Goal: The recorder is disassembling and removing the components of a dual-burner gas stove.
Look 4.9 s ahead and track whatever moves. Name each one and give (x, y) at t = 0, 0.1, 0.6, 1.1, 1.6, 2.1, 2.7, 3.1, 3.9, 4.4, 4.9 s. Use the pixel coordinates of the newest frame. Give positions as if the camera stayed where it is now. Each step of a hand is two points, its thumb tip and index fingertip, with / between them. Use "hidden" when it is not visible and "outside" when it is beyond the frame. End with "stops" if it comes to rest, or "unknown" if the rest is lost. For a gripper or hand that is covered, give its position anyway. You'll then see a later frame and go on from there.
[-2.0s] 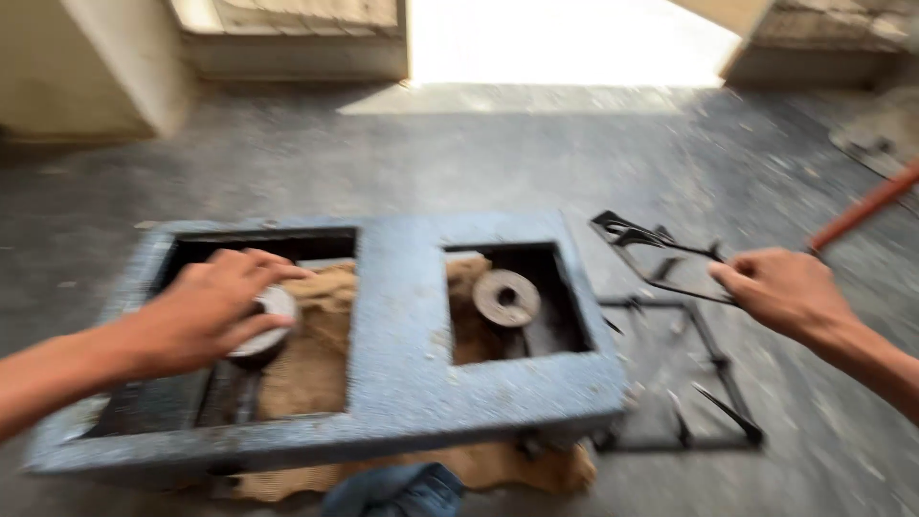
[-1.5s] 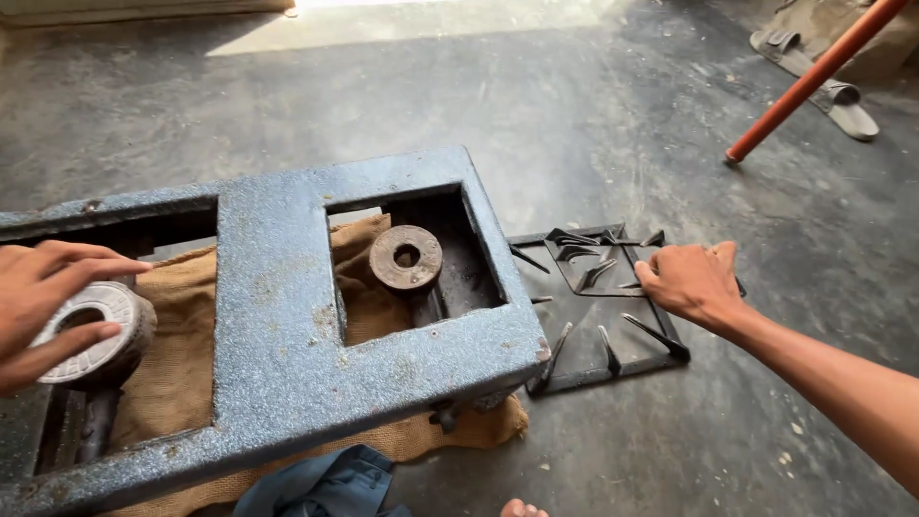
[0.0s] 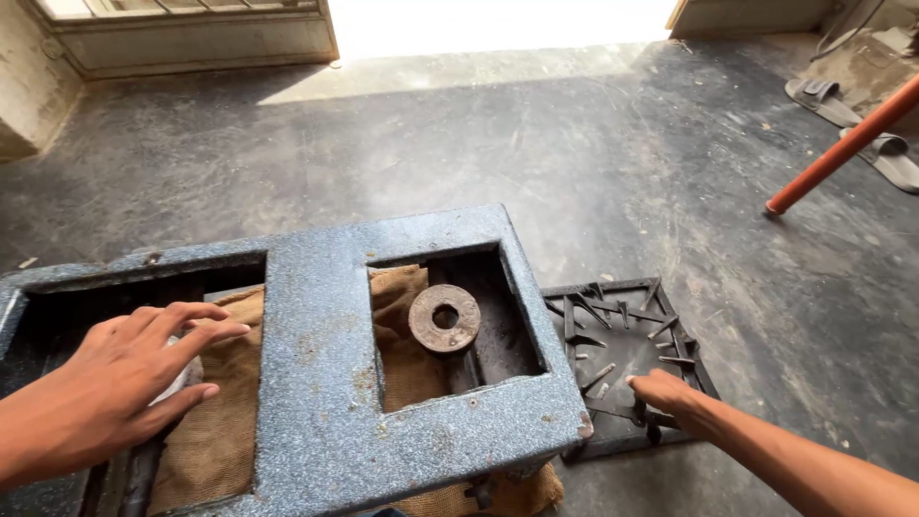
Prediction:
small black pan support grate: (626, 359) (627, 359) (625, 353) (625, 352) (627, 355) (623, 352) (612, 373) stops
left hand: (213, 389)/(240, 334) (212, 390)/(238, 334) (193, 392)/(228, 330) (188, 391)/(219, 332) (184, 393)/(218, 332) (179, 394)/(209, 335) (210, 400)/(246, 331) (269, 409)/(306, 345) (255, 412)/(288, 348) (249, 409)/(280, 346) (247, 409)/(278, 347)
right hand: (630, 378)/(645, 384) (630, 374)/(642, 385) (632, 366)/(645, 372) (633, 362)/(649, 368) (634, 364)/(647, 374) (633, 362)/(642, 382) (609, 239)/(614, 209) (451, 290)/(459, 257) (447, 353)/(448, 320) (438, 358)/(456, 326) (451, 357)/(451, 319)

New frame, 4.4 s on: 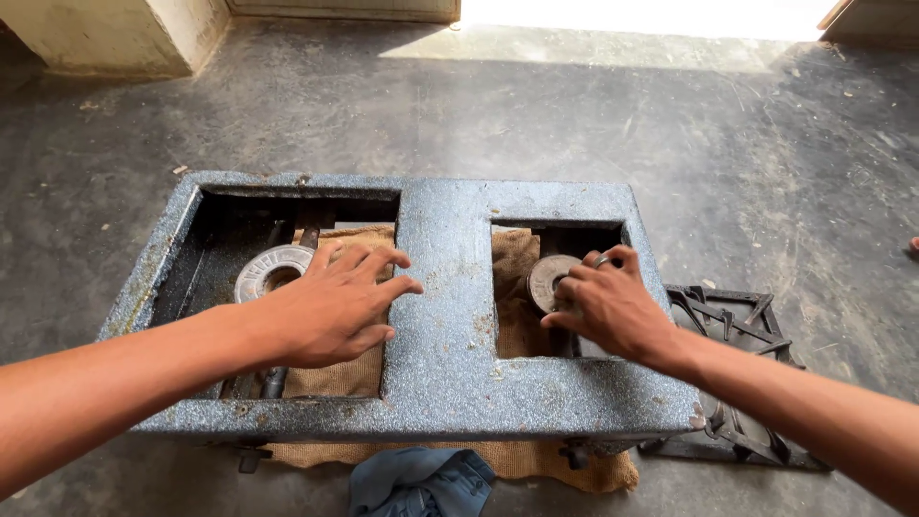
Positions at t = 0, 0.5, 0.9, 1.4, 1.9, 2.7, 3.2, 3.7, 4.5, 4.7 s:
left hand: (388, 336)/(418, 287) (388, 335)/(417, 287) (387, 336)/(417, 289) (384, 337)/(411, 295) (380, 349)/(396, 317) (372, 367)/(408, 330) (374, 366)/(408, 333) (378, 361)/(408, 332) stops

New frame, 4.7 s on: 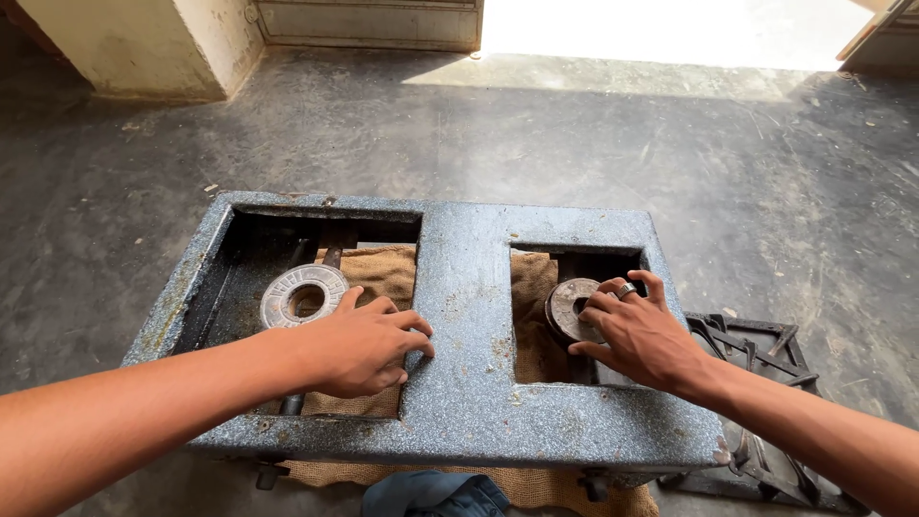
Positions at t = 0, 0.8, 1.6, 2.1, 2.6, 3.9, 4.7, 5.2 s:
right hand: (573, 353)/(589, 324) (555, 348)/(576, 311) (553, 336)/(562, 303) (553, 337)/(560, 302) (553, 337)/(558, 299) (555, 339)/(569, 314) (556, 339)/(563, 309) (558, 335)/(569, 299)

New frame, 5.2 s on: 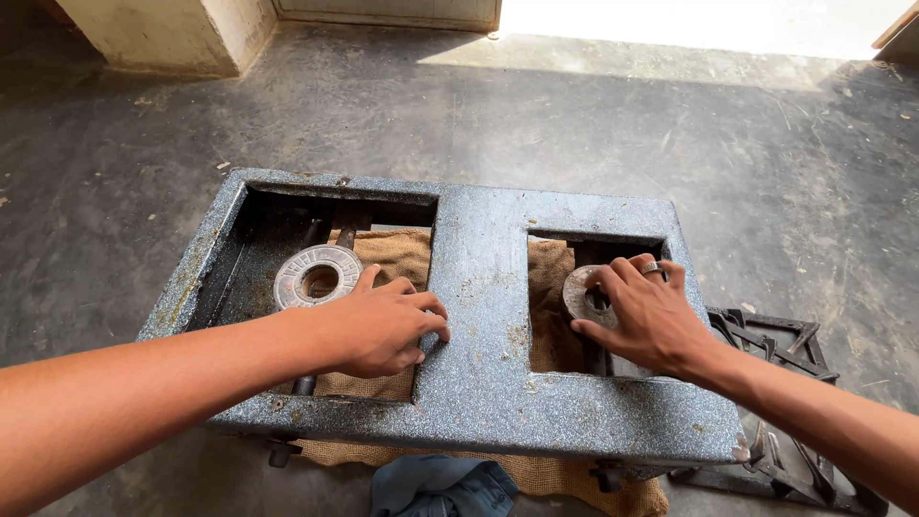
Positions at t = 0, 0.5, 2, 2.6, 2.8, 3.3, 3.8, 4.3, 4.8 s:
small brownish burner cap: (593, 294) (594, 296) (591, 296) (605, 281) (602, 279) (564, 284) (536, 308) (616, 337) (805, 321)
left hand: (416, 363)/(440, 341) (415, 361)/(438, 338) (417, 357)/(439, 338) (473, 330)/(486, 314) (472, 330)/(484, 314) (533, 345)/(550, 272) (541, 321)/(519, 312) (594, 309)/(594, 291) (465, 376)/(497, 308)
right hand: (577, 326)/(589, 290) (574, 330)/(610, 313) (581, 333)/(596, 310) (610, 289)/(616, 276) (607, 279)/(620, 252) (601, 248)/(596, 251) (616, 253)/(595, 281) (620, 339)/(603, 318) (802, 293)/(795, 295)

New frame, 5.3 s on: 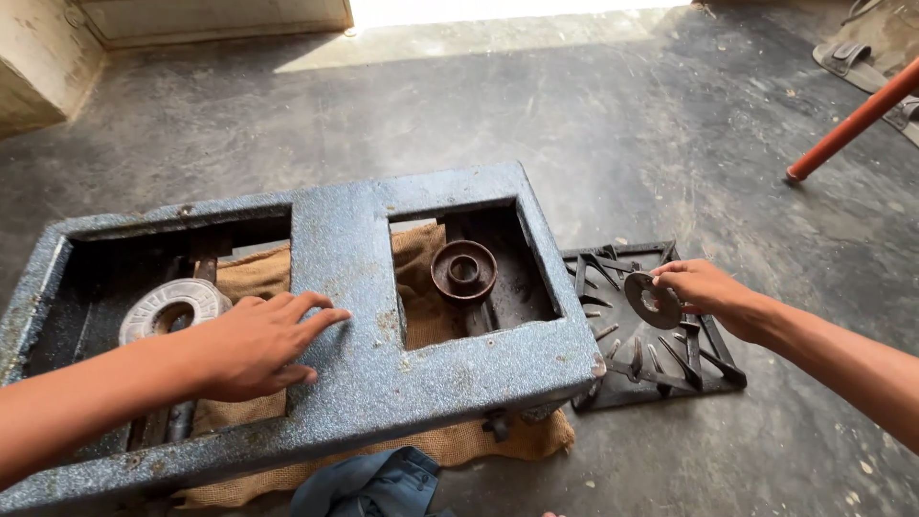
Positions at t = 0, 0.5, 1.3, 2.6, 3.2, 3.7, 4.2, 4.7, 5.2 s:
small brownish burner cap: (652, 300) (640, 325) (629, 316) stops
left hand: (313, 383)/(350, 311) (307, 381)/(345, 312) (283, 326)/(300, 266) (191, 382)/(172, 341) (168, 356)/(165, 345) (174, 372)/(175, 330) (186, 368)/(183, 328) (196, 363)/(182, 336) (186, 373)/(176, 343)
right hand: (657, 280)/(648, 282) (646, 316)/(639, 308) (696, 289)/(683, 277) (299, 371)/(292, 368) (307, 353)/(300, 350) (307, 359)/(299, 357) (310, 362)/(302, 360) stops

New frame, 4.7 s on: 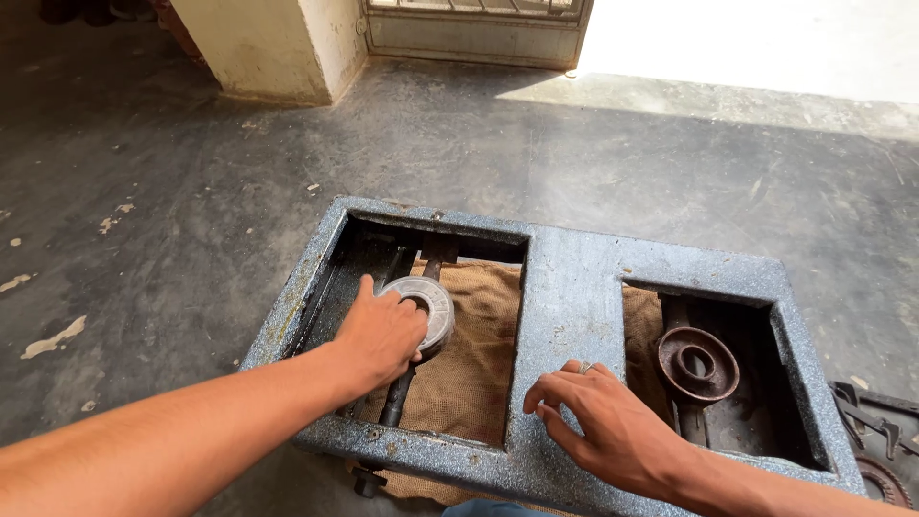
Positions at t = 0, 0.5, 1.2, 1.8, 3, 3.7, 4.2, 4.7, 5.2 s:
left hand: (413, 359)/(407, 330) (401, 364)/(400, 334) (407, 366)/(401, 334) (408, 371)/(392, 332) (413, 372)/(394, 329) (388, 331)/(397, 316) (392, 341)/(386, 318) (390, 332)/(380, 324) (392, 340)/(386, 322)
right hand: (544, 416)/(532, 407) (542, 416)/(530, 409) (547, 416)/(533, 408) (543, 417)/(529, 406) (540, 419)/(526, 410) (431, 356)/(432, 317) (431, 353)/(416, 327) (426, 358)/(409, 327) (427, 351)/(406, 325)

